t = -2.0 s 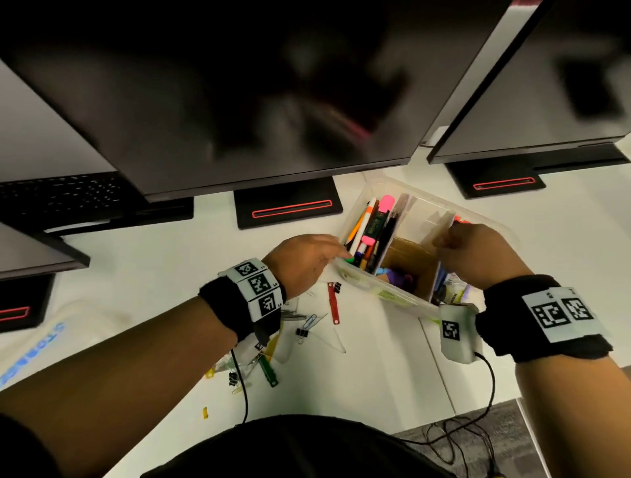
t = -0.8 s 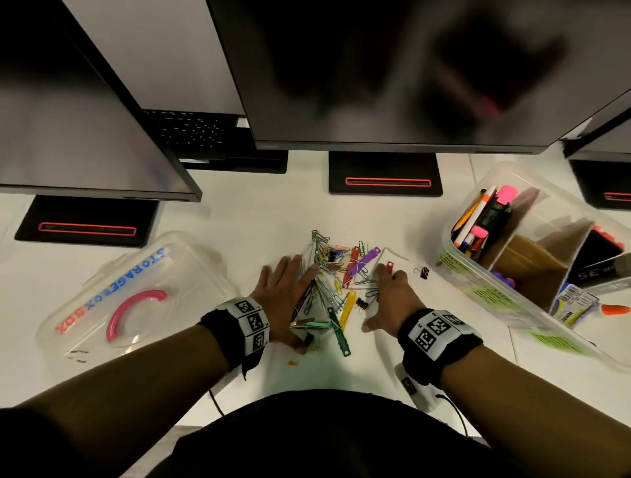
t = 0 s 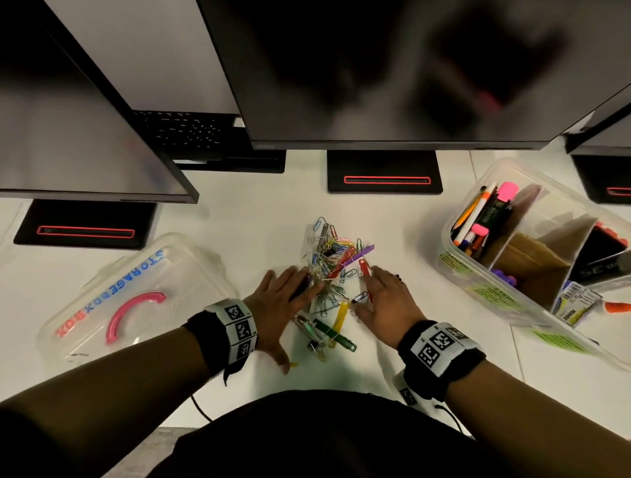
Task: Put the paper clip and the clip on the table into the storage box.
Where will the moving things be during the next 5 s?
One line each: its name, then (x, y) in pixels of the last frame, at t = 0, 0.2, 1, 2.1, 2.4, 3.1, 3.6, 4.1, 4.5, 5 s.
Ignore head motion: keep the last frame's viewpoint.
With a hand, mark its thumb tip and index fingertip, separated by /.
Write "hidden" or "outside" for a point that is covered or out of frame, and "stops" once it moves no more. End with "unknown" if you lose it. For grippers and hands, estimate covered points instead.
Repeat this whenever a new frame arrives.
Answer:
bunch of colorful paper clips and binder clips: (331, 281) (330, 283) (330, 266) (341, 276) (354, 285) (351, 274) (504, 198) (592, 206) (369, 310) (369, 310)
red plastic fastener strip: (365, 268) hidden hidden hidden (387, 281) stops
small black binder clip: (374, 299) (358, 305) (418, 270) stops
left hand: (292, 369)/(319, 278) (309, 362)/(318, 272) (321, 250)/(306, 221) (317, 273)/(327, 235) (347, 278)/(353, 254) (352, 240)/(357, 228) (502, 199)/(510, 181) (566, 208)/(566, 191) (547, 220)/(565, 201) (352, 252)/(348, 232)
right hand: (351, 301)/(363, 268) (334, 332)/(348, 272) (344, 277)/(342, 233) (367, 256)/(368, 249) (476, 230)/(471, 217) (393, 252)/(392, 232) (498, 239)/(498, 212) (597, 245)/(594, 229) (589, 242)/(583, 224) (403, 263)/(404, 249)

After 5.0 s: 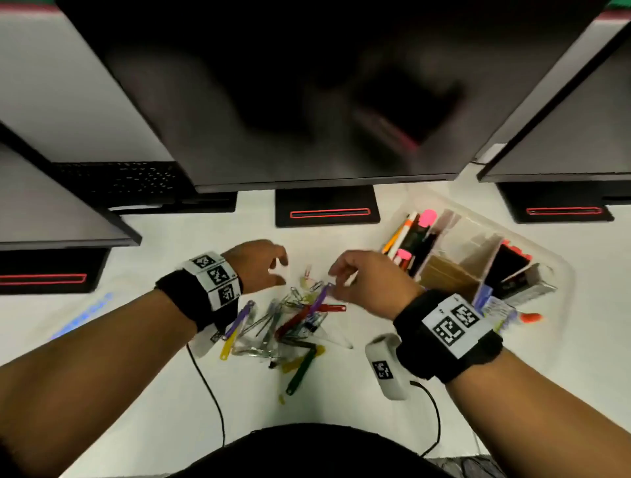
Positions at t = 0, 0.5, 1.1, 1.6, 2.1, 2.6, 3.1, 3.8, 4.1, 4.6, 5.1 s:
bunch of colorful paper clips and binder clips: (281, 323) (281, 316) (283, 312) (287, 308) (294, 289) (311, 286) (432, 215) (459, 255) (459, 255) (300, 309) (302, 298)
green plastic fastener strip: (301, 371) (301, 371) (301, 371) (301, 371) (301, 371) (301, 371) (301, 371) (301, 371) (301, 371) (301, 371) (298, 357)
left hand: (288, 282)/(286, 264) (247, 351)/(248, 302) (282, 344)/(272, 288) (287, 313)/(284, 292) (287, 274)/(294, 249) (306, 276)/(304, 270) (417, 211)/(422, 204) (439, 234)/(459, 223) (396, 223)/(409, 222) (294, 334)/(290, 303) (304, 376)/(306, 297)
right hand: (325, 289)/(327, 276) (320, 346)/(320, 281) (296, 347)/(289, 288) (296, 324)/(294, 298) (308, 286)/(301, 265) (326, 296)/(321, 278) (442, 239)/(440, 219) (485, 243)/(474, 231) (444, 233)/(439, 230) (330, 315)/(315, 304) (313, 355)/(323, 338)

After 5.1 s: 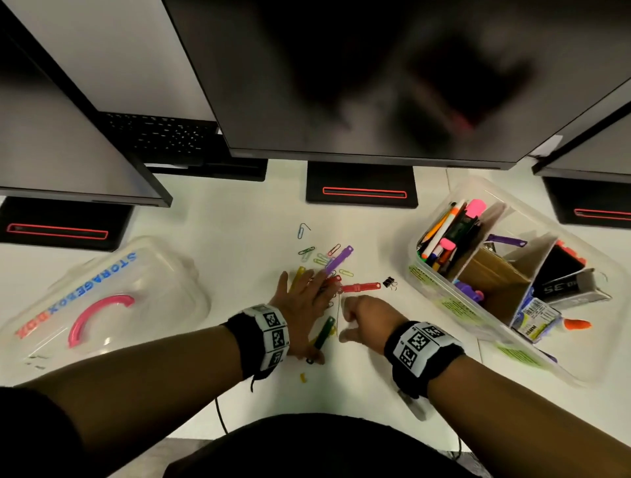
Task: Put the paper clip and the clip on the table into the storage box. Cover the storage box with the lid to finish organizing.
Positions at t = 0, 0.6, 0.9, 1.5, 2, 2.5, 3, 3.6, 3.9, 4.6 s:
bunch of colorful paper clips and binder clips: (327, 278) (318, 280) (325, 275) (329, 289) (353, 247) (529, 207) (428, 248) (327, 289) (327, 289) (321, 261)
green plastic fastener strip: (321, 338) (312, 280) (315, 272) (333, 256) (352, 238) (540, 194) hidden hidden hidden hidden
red plastic fastener strip: (360, 287) (338, 275) (339, 277) (348, 298) (355, 315) (355, 315) (355, 315) (355, 315) (353, 307) (350, 295)
left hand: (327, 357)/(334, 278) (321, 304)/(292, 245) (316, 293)/(309, 256) (326, 295)/(326, 277) (343, 246)/(341, 248) (523, 207)/(514, 206) (509, 225)/(518, 216) (333, 258)/(333, 238) (313, 337)/(311, 268) (316, 258)/(304, 217)
right hand: (338, 338)/(349, 322) (343, 301)/(333, 248) (329, 293)/(336, 267) (334, 302)/(336, 286) (364, 253)/(363, 255) (543, 221)/(538, 217) (520, 240)/(525, 236) (362, 263)/(363, 263) (346, 342)/(364, 296) (327, 295)/(322, 236)

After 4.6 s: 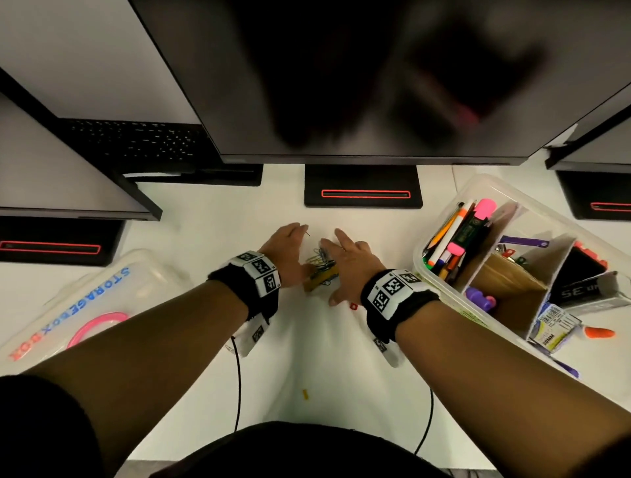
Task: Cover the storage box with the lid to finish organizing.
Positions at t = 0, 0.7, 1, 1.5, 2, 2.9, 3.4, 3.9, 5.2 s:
bunch of colorful paper clips and binder clips: (321, 269) (324, 282) (337, 272) (463, 225) (538, 223) (341, 288) (341, 288) (341, 288) (336, 293)
red plastic fastener strip: (353, 304) (345, 318) (355, 309) (355, 309) (355, 309) (355, 309) (355, 309) (355, 309) (336, 299)
left hand: (317, 266)/(303, 222) (325, 280)/(320, 277) (332, 268)/(335, 263) (469, 231)/(465, 224) (543, 228)/(535, 213) (367, 226)/(373, 225) (306, 303)/(307, 275) (342, 278)/(340, 248) (328, 297)/(328, 281)
right hand: (330, 305)/(322, 242) (335, 284)/(332, 280) (347, 268)/(344, 268) (485, 235)/(470, 231) (560, 228)/(550, 227) (450, 259)/(450, 270) (395, 299)/(383, 283) (408, 275)/(398, 274) (349, 307)/(342, 282)

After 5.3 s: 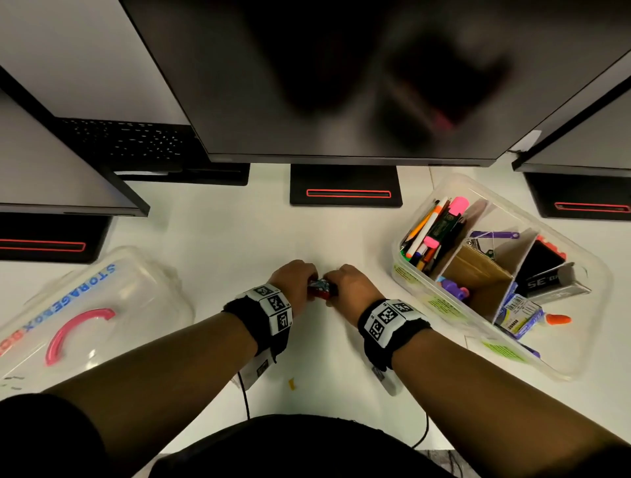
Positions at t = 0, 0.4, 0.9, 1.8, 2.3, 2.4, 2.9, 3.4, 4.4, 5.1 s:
bunch of colorful paper clips and binder clips: (320, 288) (322, 288) (320, 291) (444, 220) (477, 246) stops
left hand: (315, 290)/(314, 277) (318, 289)/(316, 284) (317, 289)/(316, 287) (447, 223)/(453, 217) (462, 216)/(478, 212) (431, 209)/(441, 207) (307, 287)/(312, 276) (301, 291)/(300, 290) (480, 236)/(500, 237) (405, 286)/(424, 259)
right hand: (328, 300)/(325, 286) (324, 294)/(326, 286) (325, 290)/(325, 288) (451, 233)/(452, 234) (506, 238)/(495, 226) (498, 227)/(487, 225) (337, 285)/(330, 279) (344, 308)/(330, 286) (486, 314)/(469, 309) (447, 291)/(446, 289)

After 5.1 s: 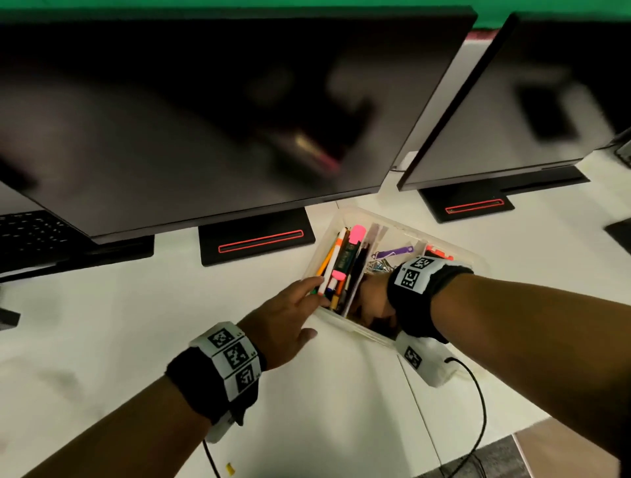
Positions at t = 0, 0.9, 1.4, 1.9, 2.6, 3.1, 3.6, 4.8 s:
clear storage box with stationery: (392, 281) (392, 281) (392, 281) (392, 281) (392, 281) (392, 281) (392, 281) (262, 325)
left hand: (320, 326)/(333, 293) (318, 326)/(337, 292) (319, 328)/(334, 293) (308, 362)/(321, 317) (307, 366)/(323, 323) (307, 332)/(325, 308) (306, 327)/(325, 297) (135, 393)/(170, 356)

